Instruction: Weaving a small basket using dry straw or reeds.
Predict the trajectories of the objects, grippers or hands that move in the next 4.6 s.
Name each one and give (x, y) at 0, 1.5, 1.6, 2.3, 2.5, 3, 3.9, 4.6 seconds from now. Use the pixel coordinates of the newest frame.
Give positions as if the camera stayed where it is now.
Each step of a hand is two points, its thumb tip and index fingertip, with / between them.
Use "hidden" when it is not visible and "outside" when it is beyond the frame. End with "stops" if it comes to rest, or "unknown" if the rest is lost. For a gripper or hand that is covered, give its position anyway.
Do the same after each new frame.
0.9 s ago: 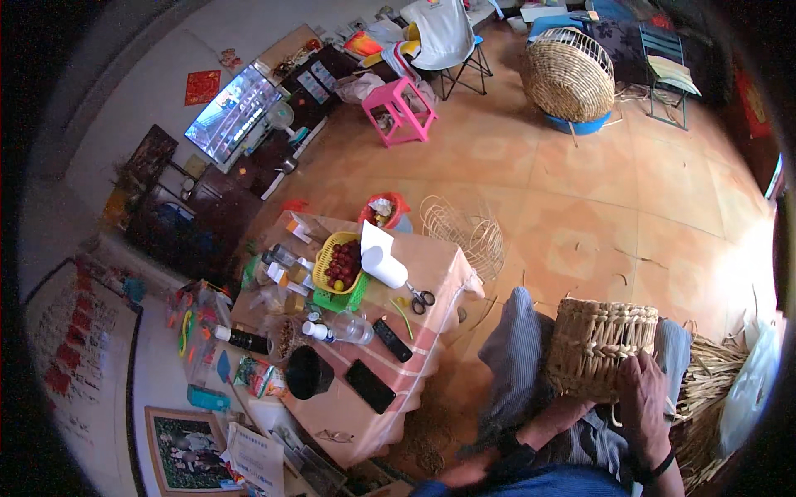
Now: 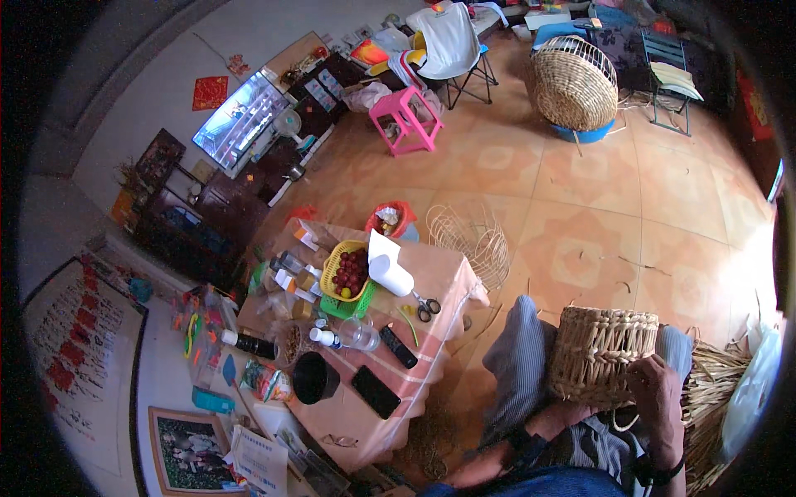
straw weaving strand: (624, 425) (623, 427) (623, 427) (620, 426) (637, 399) (671, 418) (646, 422) (646, 425)
left hand: (597, 397)/(601, 378) (596, 406)/(601, 388) (595, 407)/(600, 389) (592, 408)/(596, 390) (583, 397)/(587, 380) (590, 384)/(594, 368) (604, 410)/(608, 394) (500, 469)/(501, 458)
right hand: (636, 378)/(639, 371) (633, 383)/(639, 383) (631, 384)/(637, 384) (630, 384)/(633, 383) (654, 371)/(657, 365) (622, 403)/(628, 392) (631, 397)/(633, 388) (716, 408)/(720, 401)

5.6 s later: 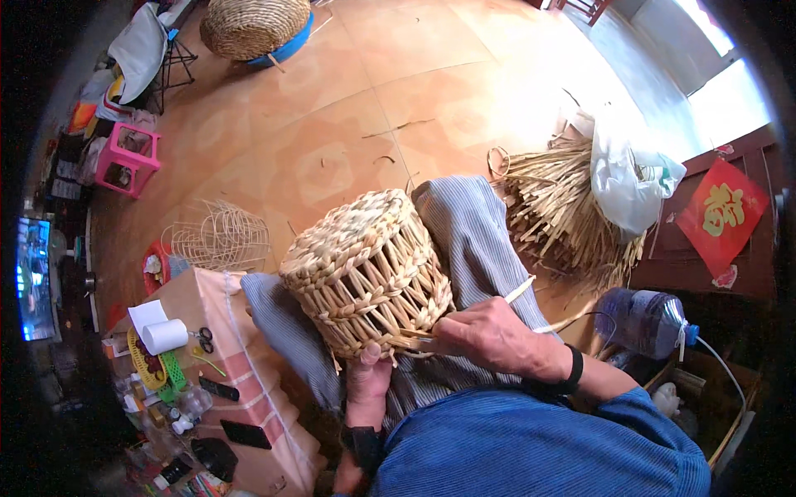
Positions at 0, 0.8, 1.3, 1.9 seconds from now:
small woven straw basket: (367, 273) (366, 275) (361, 278) (390, 261)
straw weaving strand: (498, 304) (478, 309) (472, 322) (492, 295)
left hand: (374, 347)/(357, 308) (403, 353)/(386, 311) (412, 338)/(398, 304) (436, 322)/(419, 294)
right hand: (450, 345)/(448, 331) (427, 354)/(432, 333) (419, 322)/(435, 312) (434, 313)/(430, 302)

